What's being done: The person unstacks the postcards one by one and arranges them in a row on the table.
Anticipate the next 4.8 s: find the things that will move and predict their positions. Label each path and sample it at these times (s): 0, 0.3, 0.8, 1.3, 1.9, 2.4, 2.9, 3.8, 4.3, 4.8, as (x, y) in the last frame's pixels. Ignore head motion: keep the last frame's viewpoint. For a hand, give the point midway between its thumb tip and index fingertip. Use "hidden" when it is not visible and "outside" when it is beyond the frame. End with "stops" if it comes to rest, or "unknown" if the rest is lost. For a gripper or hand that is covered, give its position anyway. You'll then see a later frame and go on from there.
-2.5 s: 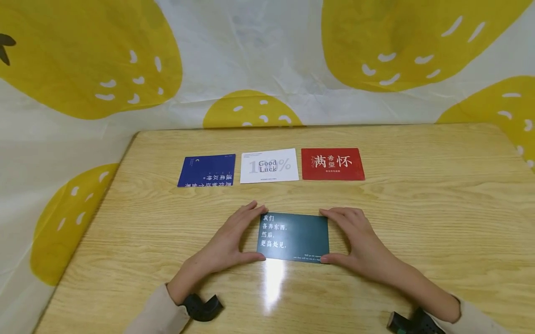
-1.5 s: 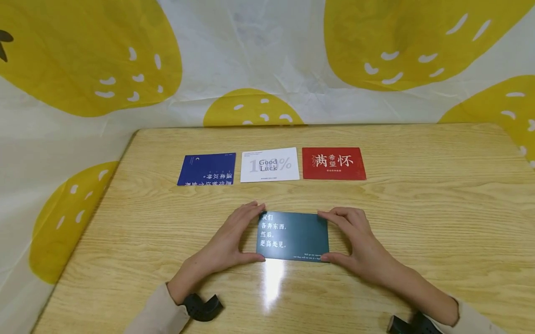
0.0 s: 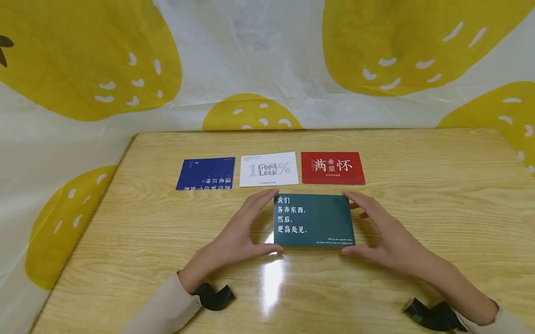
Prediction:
dark green postcard with white text: (313, 221) (328, 213) (350, 198) (374, 188) (395, 177) (404, 172) (406, 171) (403, 172) stops
left hand: (285, 221) (299, 215) (320, 200) (346, 187) (369, 175) unknown
right hand: (350, 224) (367, 216) (393, 202) (417, 193) (436, 181) (443, 172) (443, 169) (437, 172) (435, 171) unknown

